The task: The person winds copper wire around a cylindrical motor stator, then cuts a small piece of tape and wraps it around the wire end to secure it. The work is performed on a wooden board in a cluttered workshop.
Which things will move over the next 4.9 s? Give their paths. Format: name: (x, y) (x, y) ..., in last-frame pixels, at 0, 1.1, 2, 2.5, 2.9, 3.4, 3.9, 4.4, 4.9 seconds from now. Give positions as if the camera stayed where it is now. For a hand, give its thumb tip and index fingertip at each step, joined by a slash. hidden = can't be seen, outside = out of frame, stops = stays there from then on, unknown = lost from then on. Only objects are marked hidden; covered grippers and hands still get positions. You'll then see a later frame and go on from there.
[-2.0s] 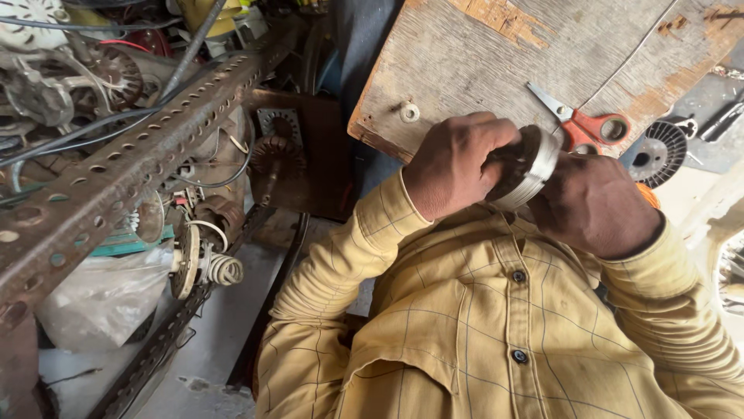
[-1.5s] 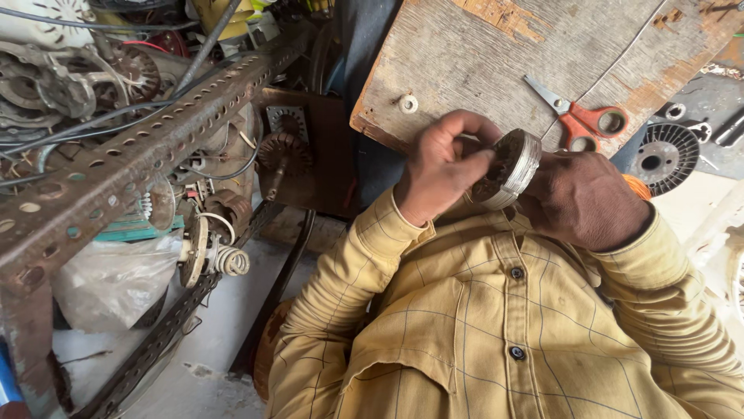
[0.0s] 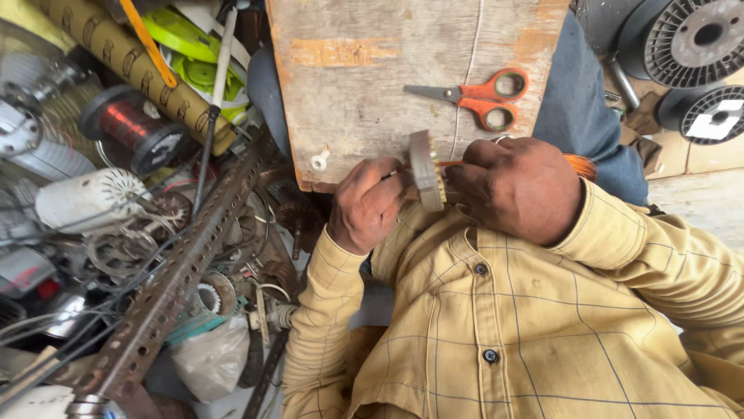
round metal motor stator: (427, 171) (429, 180) (424, 175) (427, 182) (426, 178) (426, 180) (420, 179) (418, 186) (407, 184)
copper wire coil: (578, 166) (572, 160) (572, 161) (575, 165) (575, 167) (571, 163) (562, 152) (553, 160) (561, 186)
left hand: (396, 185)/(409, 172) (405, 187)/(410, 169) (419, 186)/(414, 169) (418, 191)/(420, 188) (421, 189)/(415, 169) (416, 187)/(411, 170) (391, 190)/(401, 168) (396, 186)/(388, 162) (401, 184)/(391, 168)
right hand: (461, 206)/(455, 187) (479, 202)/(453, 163) (469, 194)/(449, 166) (461, 195)/(451, 172) (461, 195)/(453, 169) (465, 197)/(452, 175) (460, 190)/(446, 153) (447, 186)/(435, 163) (446, 192)/(442, 175)

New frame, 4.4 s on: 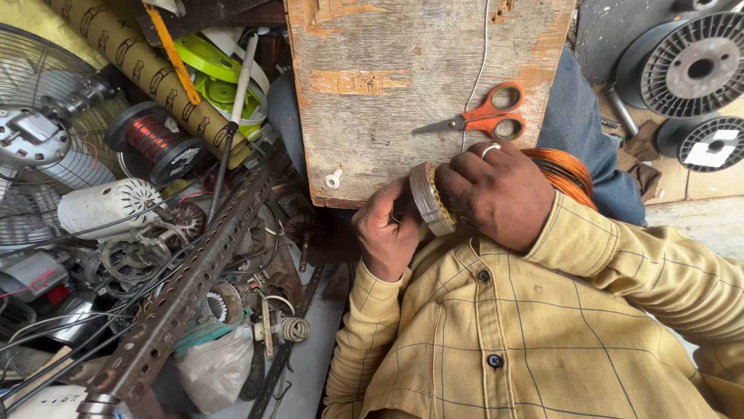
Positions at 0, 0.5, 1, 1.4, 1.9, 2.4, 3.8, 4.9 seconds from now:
round metal motor stator: (431, 199) (420, 197) (426, 200) (425, 200) (412, 199) (441, 159) (448, 226) (447, 227)
copper wire coil: (563, 173) (572, 199) (561, 185) (564, 187) (555, 184) hidden hidden (555, 222)
left hand: (410, 199)/(402, 176) (415, 197)/(405, 182) (408, 195)/(405, 185) (410, 191)/(407, 184) (389, 209)/(398, 196) (418, 155)/(426, 134) (432, 234)/(433, 223) (418, 226)/(425, 215)
right hand: (459, 199)/(447, 177) (458, 205)/(454, 188) (453, 213)/(450, 184) (464, 204)/(452, 178) (456, 210)/(450, 189) (468, 188)/(476, 159) (482, 240)/(468, 210) (466, 249)/(461, 221)

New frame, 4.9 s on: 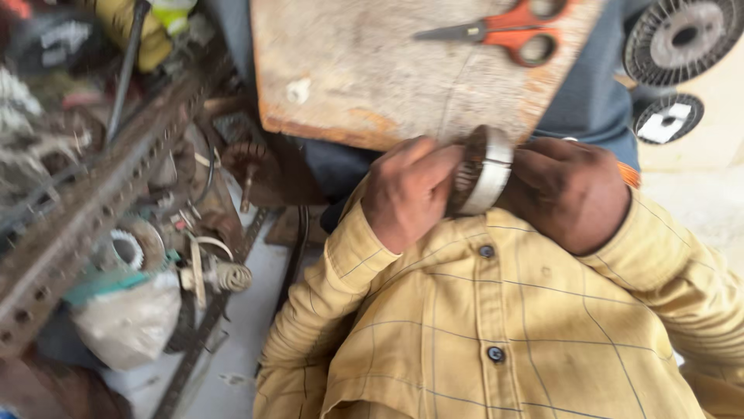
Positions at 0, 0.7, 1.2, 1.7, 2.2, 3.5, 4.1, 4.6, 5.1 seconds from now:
round metal motor stator: (482, 171) (486, 169) (476, 156) (481, 164) (476, 166) (475, 163) (475, 161) (477, 160) (482, 157)
copper wire coil: (627, 175) (649, 171) (645, 119) (644, 138) (638, 140) (646, 140) (642, 142) (646, 140) (668, 139)
left hand: (445, 167)/(458, 154) (453, 158)/(471, 134) (446, 158)/(451, 137) (460, 152)/(461, 137) (454, 158)/(458, 139) (453, 159)/(459, 142) (451, 163)/(461, 143) (450, 164)/(466, 144) (445, 164)/(463, 137)
right hand: (498, 201)/(500, 165) (506, 192)/(512, 160) (516, 187)/(508, 152) (522, 199)/(514, 166) (534, 201)/(516, 170) (537, 191)/(516, 157) (536, 188)/(514, 151) (538, 186)/(519, 146) (543, 170)/(538, 118)

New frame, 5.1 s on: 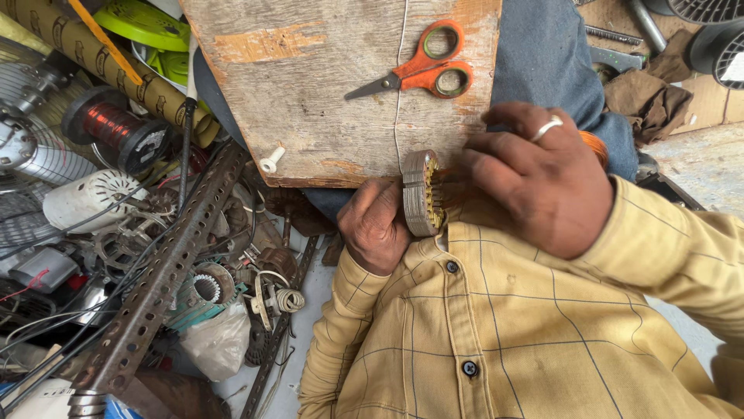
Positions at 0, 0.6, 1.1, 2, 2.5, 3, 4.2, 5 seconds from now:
round metal motor stator: (422, 193) (421, 197) (421, 193) (431, 195) (439, 179) (428, 187) (429, 178) (429, 178)
copper wire coil: (593, 145) (581, 152) (580, 158) (590, 172) (468, 174) (456, 188) (535, 150) (535, 150)
left hand: (402, 199)/(405, 176) (422, 199)/(410, 181) (404, 189)/(405, 167) (407, 191)/(410, 171) (396, 177)/(394, 167) (378, 199)/(375, 162) (328, 193)/(318, 174) (297, 172)/(255, 159)
right hand: (476, 198)/(456, 152) (472, 197)/(452, 163) (471, 203)/(452, 167) (457, 199)/(449, 173) (465, 202)/(445, 167) (436, 203)/(402, 162) outside (389, 127)/(370, 114)

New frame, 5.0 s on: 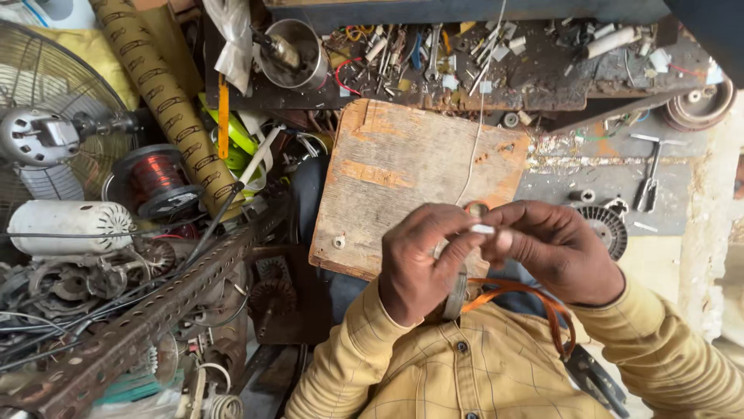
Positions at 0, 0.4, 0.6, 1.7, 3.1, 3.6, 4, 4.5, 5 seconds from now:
round metal motor stator: (453, 297) (453, 297) (455, 295) (465, 282) (462, 283) (468, 264) (496, 267) stops
copper wire coil: (529, 298) (529, 298) (529, 298) hidden (567, 303) (572, 279) stops
left hand: (480, 233)/(471, 216) (480, 242)/(473, 228) (479, 244)/(479, 235) (460, 269)/(465, 257) (456, 265)/(462, 258) (459, 252)/(462, 236) (447, 231)/(445, 210) (436, 225)/(432, 208) (433, 231)/(429, 216)
right hand: (501, 237)/(485, 228) (497, 249)/(493, 240) (497, 255)/(500, 246) (508, 302)/(510, 266) (497, 302)/(498, 286) (610, 148)/(615, 148) (590, 16)/(587, 7) (494, 18)/(499, 15) outside

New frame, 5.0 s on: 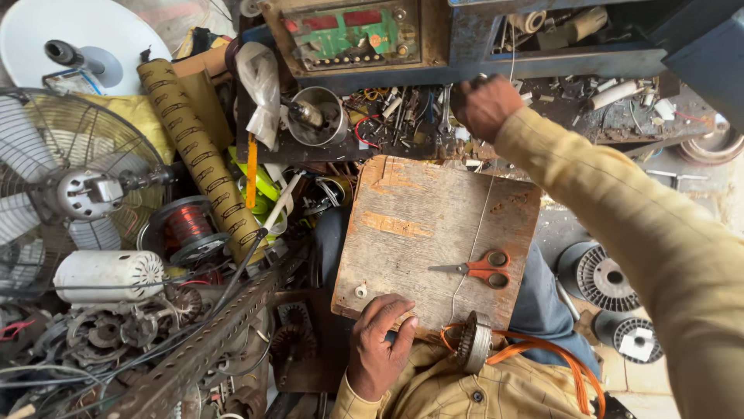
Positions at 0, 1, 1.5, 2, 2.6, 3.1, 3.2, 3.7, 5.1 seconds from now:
orange-handled scissors: (477, 269) (477, 269) (486, 293) (500, 287) (469, 301) (466, 306) (465, 305) (463, 305) (502, 310)
yellowish tape strip: hidden (484, 299) (442, 267) (422, 268) (436, 264) (452, 264) (454, 262) (461, 265) (441, 283)
left hand: (413, 318)/(409, 302) (464, 294)/(464, 282) (434, 276)/(437, 262) (412, 280)/(412, 267) (427, 273)/(419, 264) (433, 273)/(426, 255) (434, 272)/(428, 257) (440, 274)/(431, 261) (433, 285)/(430, 267)
right hand: (468, 90)/(469, 88) (508, 309)/(506, 301) (503, 300)/(495, 278) (511, 311)/(488, 273) (486, 337)/(455, 291) (479, 341)/(452, 293) (478, 341)/(452, 293) (476, 341)/(452, 296) (513, 349)/(485, 297)

